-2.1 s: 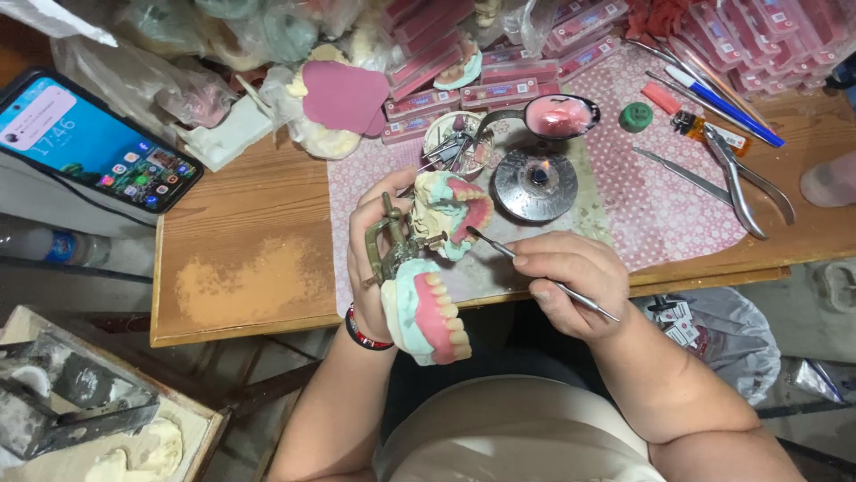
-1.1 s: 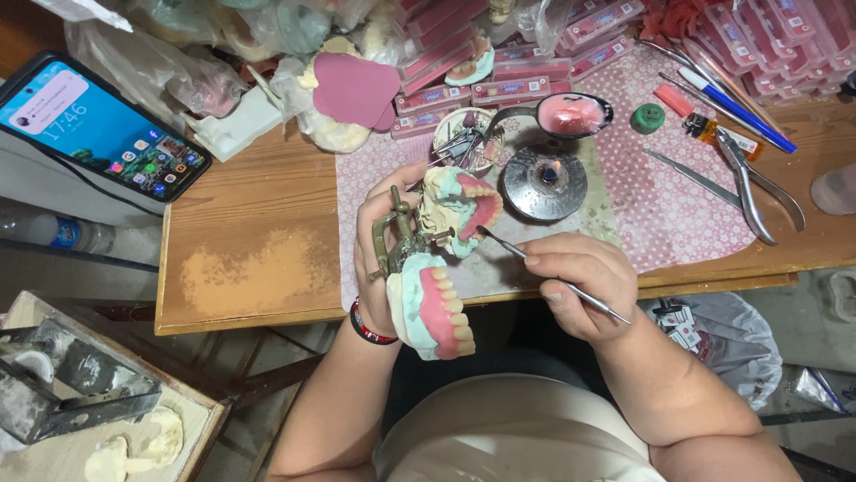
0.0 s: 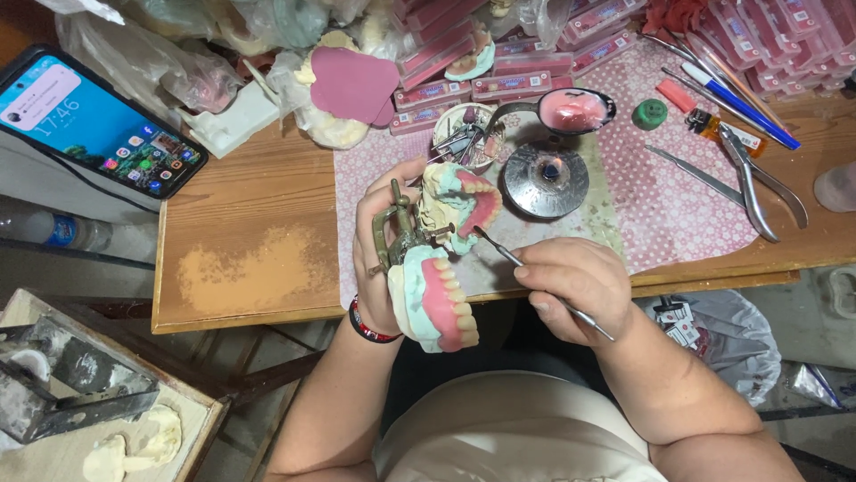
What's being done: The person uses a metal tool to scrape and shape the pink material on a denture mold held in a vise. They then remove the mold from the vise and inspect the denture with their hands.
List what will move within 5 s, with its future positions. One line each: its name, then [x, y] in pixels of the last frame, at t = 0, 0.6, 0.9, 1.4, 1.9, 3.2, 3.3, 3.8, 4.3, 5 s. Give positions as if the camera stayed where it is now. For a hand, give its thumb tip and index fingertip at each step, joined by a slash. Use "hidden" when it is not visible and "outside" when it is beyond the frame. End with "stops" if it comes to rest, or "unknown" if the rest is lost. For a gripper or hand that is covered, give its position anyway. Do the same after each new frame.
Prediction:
metal wax carving tool: [544, 283] [525, 291] [535, 290] [531, 296] [534, 293] [691, 144] [682, 144] [672, 145] [656, 147] [629, 193]
left hand: [417, 232]/[412, 194] [398, 221]/[407, 193] [402, 217]/[408, 194] [391, 210]/[405, 195] [389, 208]/[406, 194] [420, 223]/[412, 189] [420, 223]/[413, 195] [400, 206]/[412, 196] [404, 207]/[411, 194] [396, 210]/[413, 195]
right hand: [535, 297]/[517, 271] [510, 306]/[499, 283] [522, 305]/[507, 280] [519, 310]/[503, 288] [521, 307]/[505, 282] [710, 132]/[684, 134] [695, 136]/[674, 136] [686, 136]/[663, 133] [680, 142]/[655, 138] [647, 186]/[622, 182]

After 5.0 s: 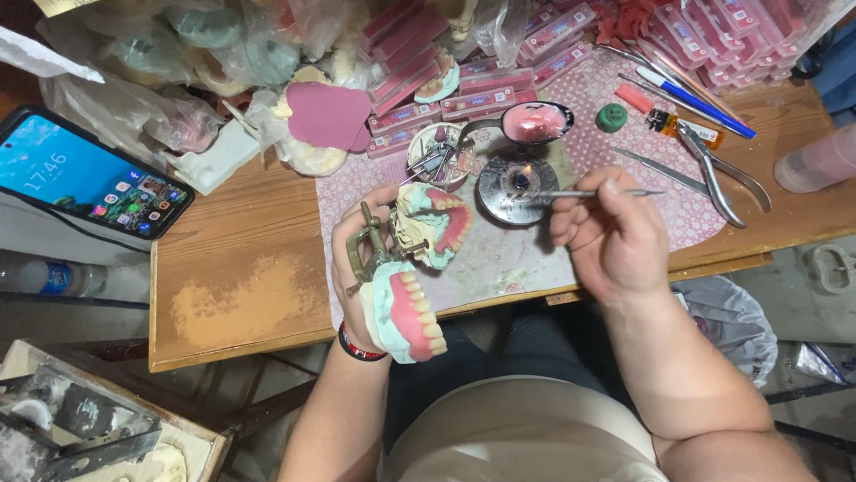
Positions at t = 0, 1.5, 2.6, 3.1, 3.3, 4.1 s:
metal wax carving tool: [594, 194] [527, 269] [520, 271] [521, 270] [523, 271] [516, 280]
left hand: [369, 231]/[386, 215] [385, 240]/[389, 218] stops
right hand: [610, 186]/[587, 184] [525, 270]/[509, 260] [514, 273]/[499, 264] [519, 273]/[501, 263] [518, 273]/[500, 265] [515, 285]/[494, 275]

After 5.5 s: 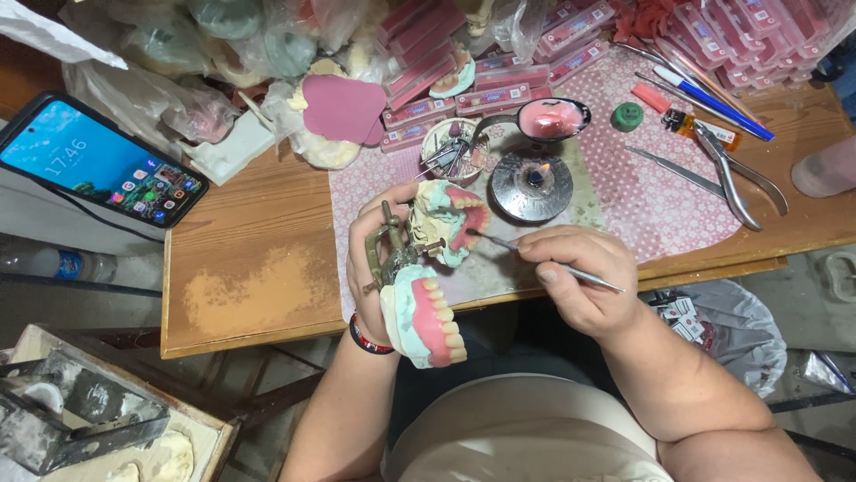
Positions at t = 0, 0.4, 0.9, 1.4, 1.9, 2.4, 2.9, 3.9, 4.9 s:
metal articulator with denture molds: [417, 269] [417, 269] [422, 263] [422, 262] [422, 262] [421, 265] [429, 281] stops
metal wax carving tool: [544, 260] [550, 263] [646, 151] [634, 152] [632, 153] [618, 179] [556, 231] [545, 254] [544, 260]
left hand: [408, 239]/[406, 211] [400, 236]/[403, 212] [396, 227]/[401, 211] [393, 226]/[403, 211] [394, 227]/[404, 212] [403, 227]/[400, 210] [444, 289]/[413, 221] [446, 297]/[419, 229] [447, 297]/[417, 229]
right hand: [543, 262]/[525, 253] [547, 267]/[530, 258] [652, 143]/[635, 140] [652, 148]/[630, 143] [657, 149]/[632, 144] [640, 175]/[615, 170] [568, 228]/[547, 225] [542, 257]/[523, 254] [542, 263]/[524, 254]

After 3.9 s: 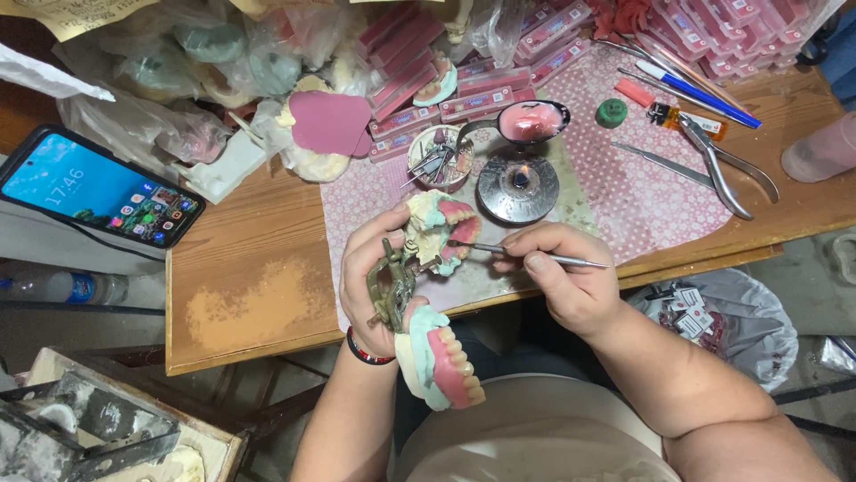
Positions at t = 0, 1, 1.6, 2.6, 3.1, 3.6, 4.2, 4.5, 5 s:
metal wax carving tool: [528, 254] [527, 260] [525, 275] [527, 275] [528, 276] [531, 274] [593, 220] [601, 177] [601, 184]
left hand: [427, 303]/[400, 237] [427, 302]/[398, 237] [422, 304]/[396, 236] [421, 304]/[393, 237] [418, 301]/[391, 234] [419, 300]/[389, 232] [419, 292]/[386, 231] [417, 287]/[388, 230] [395, 250]/[389, 224]
right hand: [525, 258]/[508, 255] [525, 263]/[507, 255] [526, 280]/[505, 271] [527, 285]/[506, 273] [527, 285]/[506, 272] [529, 283]/[508, 271] [593, 215]/[563, 214] [620, 166]/[596, 169] [616, 173]/[594, 173]

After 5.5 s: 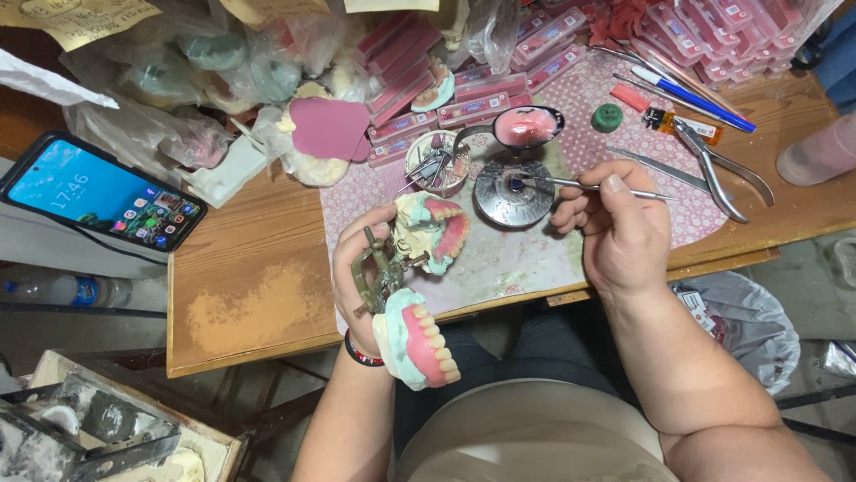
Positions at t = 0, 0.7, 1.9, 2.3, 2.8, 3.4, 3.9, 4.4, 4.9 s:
metal articulator with denture molds: [404, 284] [403, 285] [411, 293] stops
metal wax carving tool: [595, 187] [593, 188] [532, 249] [527, 252] [527, 257] [525, 268] [530, 257] [519, 268] [523, 276]
left hand: [398, 250]/[388, 227] [399, 250]/[386, 226] [423, 305]/[396, 239] stops
right hand: [610, 179]/[590, 179] [609, 179]/[590, 179] [534, 255]/[517, 246] [527, 258]/[510, 248] [525, 261]/[507, 256] [528, 273]/[507, 265] [529, 263]/[512, 255] [521, 277]/[499, 264] [524, 286]/[500, 275]

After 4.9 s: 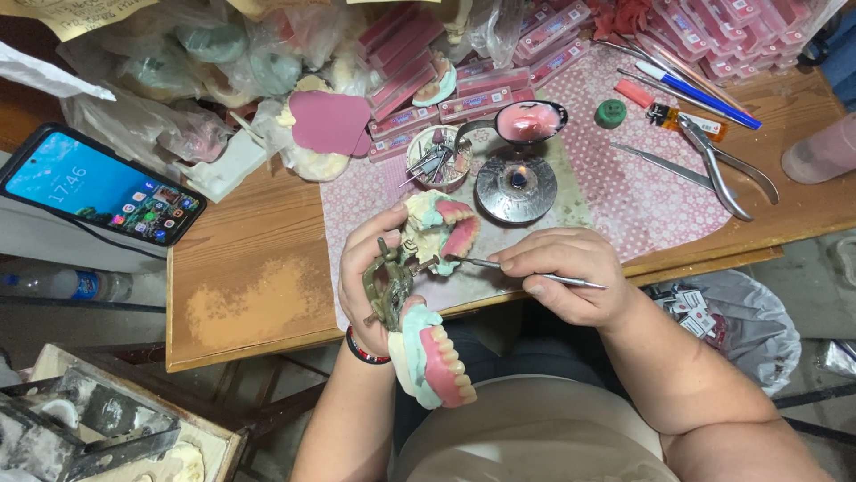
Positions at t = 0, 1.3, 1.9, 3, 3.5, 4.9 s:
metal wax carving tool: [526, 272] [622, 147] [611, 155] [612, 150] [608, 149] [531, 244]
right hand: [526, 282]/[502, 271] [630, 144]/[612, 136] [617, 148]/[598, 141] [617, 146]/[601, 138] [619, 147]/[600, 137] [533, 250]/[518, 247]

